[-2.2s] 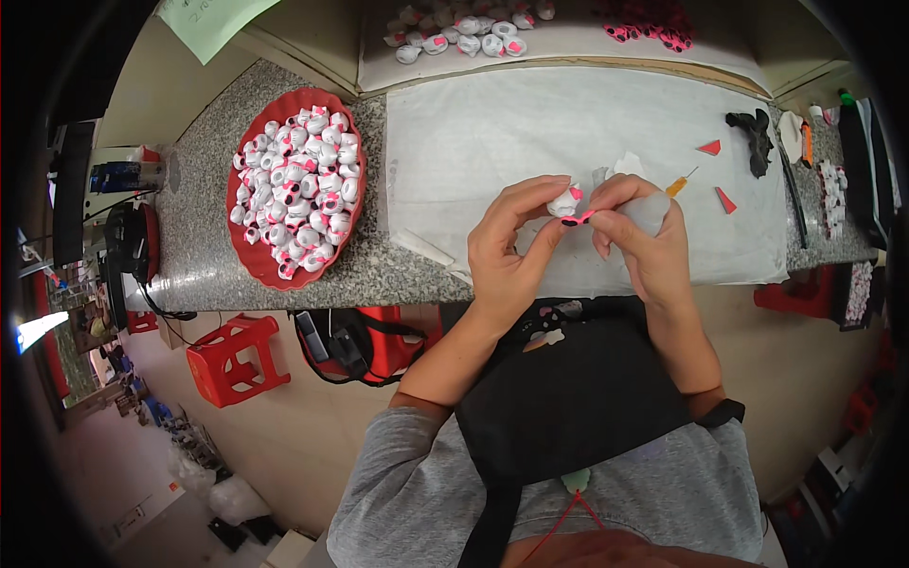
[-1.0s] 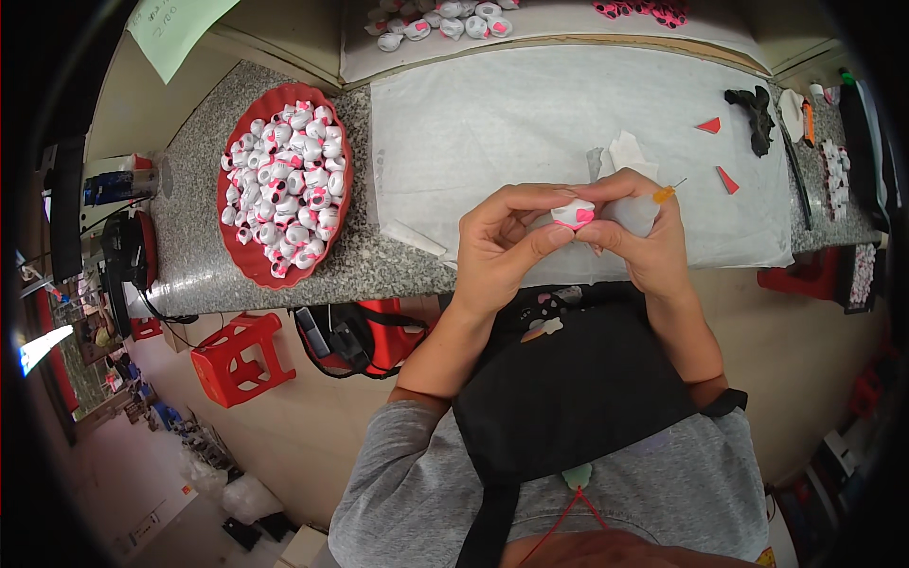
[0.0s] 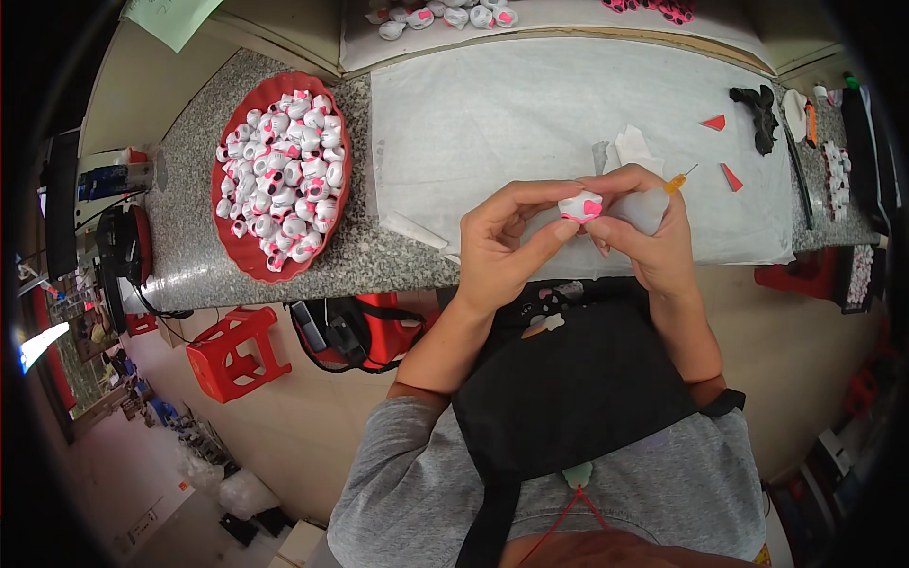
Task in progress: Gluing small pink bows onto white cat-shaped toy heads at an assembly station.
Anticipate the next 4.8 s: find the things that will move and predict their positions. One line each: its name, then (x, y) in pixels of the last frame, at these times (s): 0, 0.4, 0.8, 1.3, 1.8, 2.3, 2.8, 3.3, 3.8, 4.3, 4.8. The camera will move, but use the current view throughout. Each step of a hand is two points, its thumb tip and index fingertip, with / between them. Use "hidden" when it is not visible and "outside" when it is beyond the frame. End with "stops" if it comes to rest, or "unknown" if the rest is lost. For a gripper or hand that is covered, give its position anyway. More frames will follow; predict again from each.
translucent glue bottle with orange needle tip: (645, 207) (647, 170) (634, 230) (683, 219) (698, 217) (648, 212) (641, 200) (639, 200) (659, 179) (701, 189) (719, 239)
folded white tissue: (633, 148) (628, 176) (577, 172) (615, 194) (622, 216) (573, 225) (640, 173) stops
white cat toy head: (579, 206) (552, 181) (555, 180) (557, 178) (564, 180) (562, 186) (582, 192) (557, 186) hidden hidden hidden
white cat toy head: hidden hidden hidden hidden hidden hidden hidden hidden hidden outside (558, 170)
small pink and black bow: (581, 220) (563, 193) (558, 192) (567, 190) (575, 190) (573, 199) (588, 206) (570, 198) hidden hidden hidden
left hand: (568, 227)/(569, 188) (544, 200)/(542, 165) (552, 197)/(546, 164) (551, 197)/(544, 165) (558, 200)/(549, 164) (561, 206)/(545, 175) (569, 206)/(566, 172) (533, 201)/(525, 167) (443, 24)/outside (549, 3)/outside (568, 198)/(555, 150)
right hand: (593, 225)/(586, 186) (636, 173)/(635, 143) (598, 196)/(604, 176) (626, 209)/(642, 201) (644, 209)/(645, 188) (600, 201)/(606, 188) (596, 211)/(595, 173) (593, 207)/(587, 160) (650, 206)/(655, 154) (701, 209)/(698, 161) (697, 258)/(741, 218)

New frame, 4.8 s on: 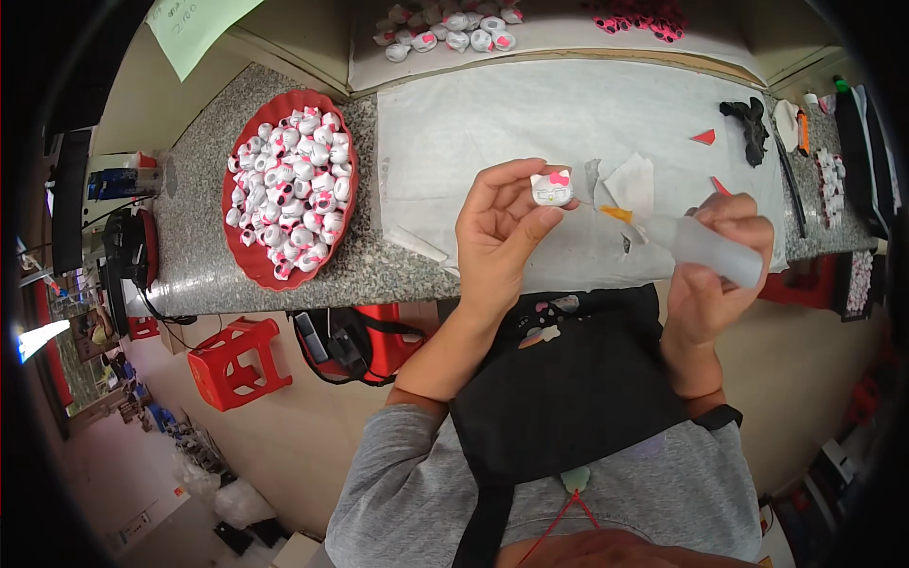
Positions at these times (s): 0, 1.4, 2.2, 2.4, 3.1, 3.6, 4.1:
translucent glue bottle with orange needle tip: (702, 247) (654, 284) (647, 285) (644, 288) (663, 48) (660, 67) (657, 206)
white cat toy head: (551, 187) hidden (555, 202) (557, 203) (484, 175) (509, 177) (565, 196)
small pink and black bow: hidden hidden hidden hidden hidden (628, 61) (583, 219)
right hand: (680, 266)/(723, 227) (618, 296)/(673, 271) (608, 299)/(664, 271) (606, 300)/(659, 272) (636, 59)/(642, 43) (637, 75)/(632, 58) (605, 222)/(611, 210)

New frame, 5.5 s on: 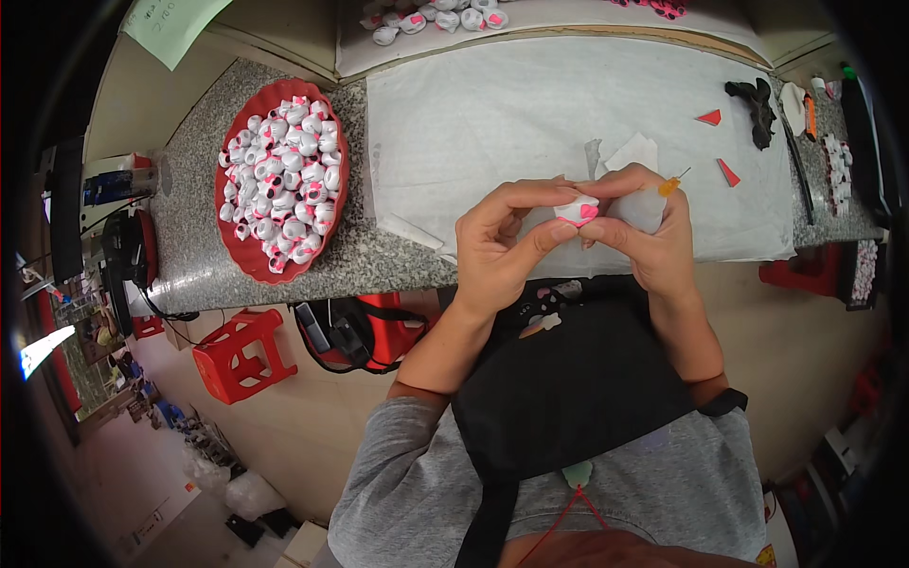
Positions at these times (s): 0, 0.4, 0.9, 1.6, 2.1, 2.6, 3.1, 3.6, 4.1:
translucent glue bottle with orange needle tip: (641, 209) (642, 204) (648, 200) (621, 189) (616, 190) (652, 167) (697, 185) (723, 216) (673, 267)
white cat toy head: (577, 210) (577, 203) (581, 200) (548, 190) (547, 187) hidden hidden hidden hidden
white cat toy head: (496, 18) (496, 18) (496, 18) (496, 18) (496, 18) (496, 18) (507, 14) (576, 171) (564, 179)
left hand: (568, 230)/(564, 193) (568, 225)/(567, 186) (569, 221)/(565, 183) (549, 207)/(543, 176) (541, 204)/(532, 171) (331, 104)/(315, 76) (507, 30)/(510, 6) (585, 196)/(577, 150) (568, 202)/(549, 150)
right hand: (587, 228)/(588, 192) (589, 221)/(586, 183) (594, 217)/(588, 181) (572, 205)/(564, 177) (571, 196)/(559, 171) (631, 189)/(631, 134) (700, 198)/(693, 162) (714, 231)/(743, 198) (634, 296)/(694, 254)

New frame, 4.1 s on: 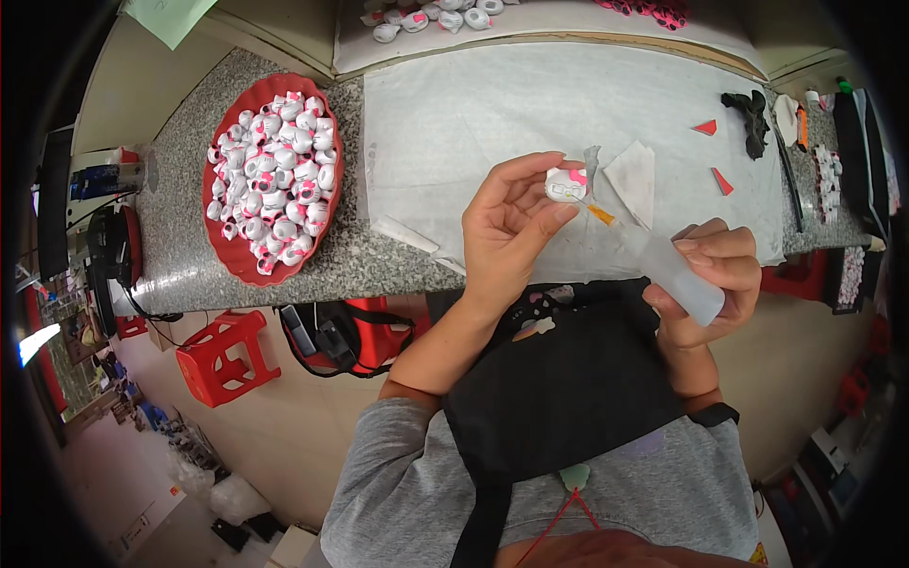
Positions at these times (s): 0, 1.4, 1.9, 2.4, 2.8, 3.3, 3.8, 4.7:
translucent glue bottle with orange needle tip: (676, 274) (666, 274) (685, 231) outside (681, 53) (671, 209) (668, 213) (659, 226)
white cat toy head: (567, 185) (575, 194) (547, 178) (515, 162) (520, 169) (572, 186) (593, 198) (598, 217)
small pink and black bow: hidden hidden hidden hidden (631, 43) (598, 212) (597, 210) (598, 230)
left hand: (570, 208)/(554, 155) (581, 219)/(571, 169) (554, 202)/(542, 156) (524, 186)/(501, 142) (526, 189)/(504, 145) (574, 207)/(567, 165) (585, 219)/(586, 182) (588, 232)/(587, 199)
right hand: (638, 301)/(696, 261) (631, 291)/(691, 263) (656, 240)/(704, 210) (627, 11)/(640, 6) (637, 57)/(634, 46) (616, 218)/(625, 207) (614, 217)/(622, 210) (605, 235)/(607, 201)

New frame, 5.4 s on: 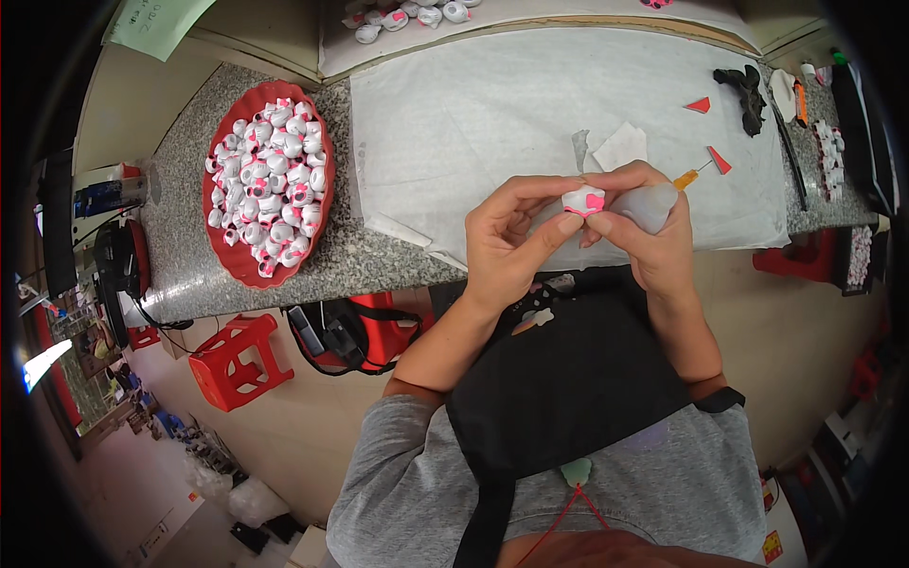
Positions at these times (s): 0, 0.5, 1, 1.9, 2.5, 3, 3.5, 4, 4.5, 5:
translucent glue bottle with orange needle tip: (649, 204) (638, 204) (671, 176) (607, 233) (683, 175) (626, 189) (646, 166) (613, 218) (689, 184) (616, 188)
folded white tissue: (621, 146) (621, 146) (621, 146) (575, 166) (633, 149) (629, 134) (628, 160) (569, 166) (606, 186) (606, 186)
white cat toy head: (584, 200) (573, 190) (555, 177) (552, 177) (562, 176) (567, 185) (541, 168) (550, 177) (545, 171) (563, 197)
small pink and black bow: (584, 214) (573, 203) (563, 190) (552, 190) (569, 189) (569, 197) (548, 177) (558, 186) (554, 182) (569, 211)
left hand: (573, 220)/(572, 181) (567, 214)/(561, 175) (550, 196)/(545, 157) (551, 199)/(538, 165) (551, 194)/(549, 153) (557, 204)/(551, 171) (537, 181)/(535, 148) (550, 197)/(538, 165) (540, 188)/(534, 155) (557, 214)/(556, 178)
right hand: (595, 219)/(593, 183) (588, 211)/(582, 176) (624, 185)/(620, 140) (596, 188)/(596, 175) (652, 162)/(654, 130) (575, 204)/(573, 163) (639, 166)/(640, 149) (582, 189)/(586, 176) (648, 184)/(650, 147) (574, 212)/(574, 180)

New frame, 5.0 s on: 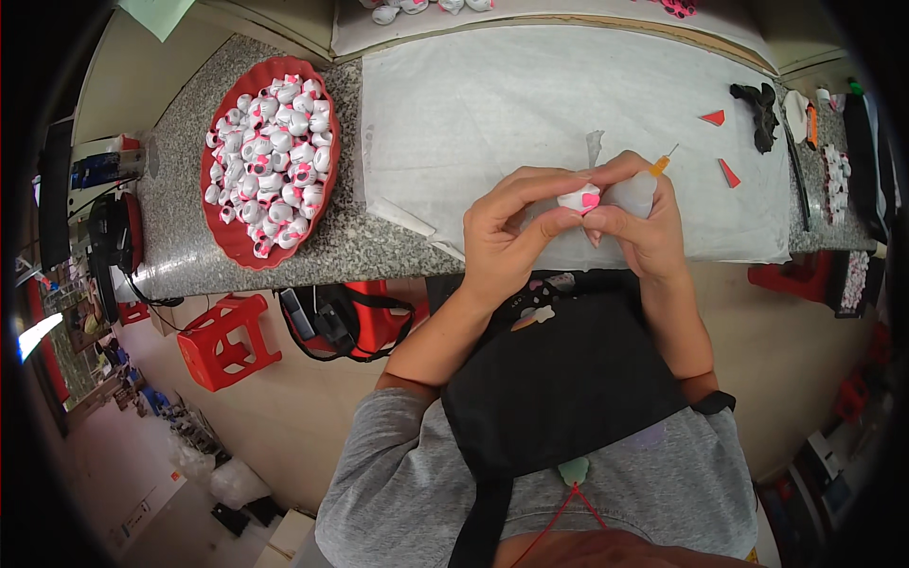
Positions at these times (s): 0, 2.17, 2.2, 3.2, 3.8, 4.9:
translucent glue bottle with orange needle tip: (633, 195) (666, 276) (665, 277) (668, 278) (659, 281) outside
white cat toy head: hidden (561, 169) (560, 168) (568, 174) (569, 179) (495, 138)
left hand: (571, 215)/(574, 179) (558, 193)/(546, 135) (558, 193)/(547, 135) (565, 200)/(555, 139) (568, 205)/(563, 151) (500, 163)/(477, 112)
right hand: (589, 215)/(591, 183) (622, 296)/(692, 268) (620, 296)/(692, 268) (627, 291)/(693, 269) (611, 299)/(679, 269) outside

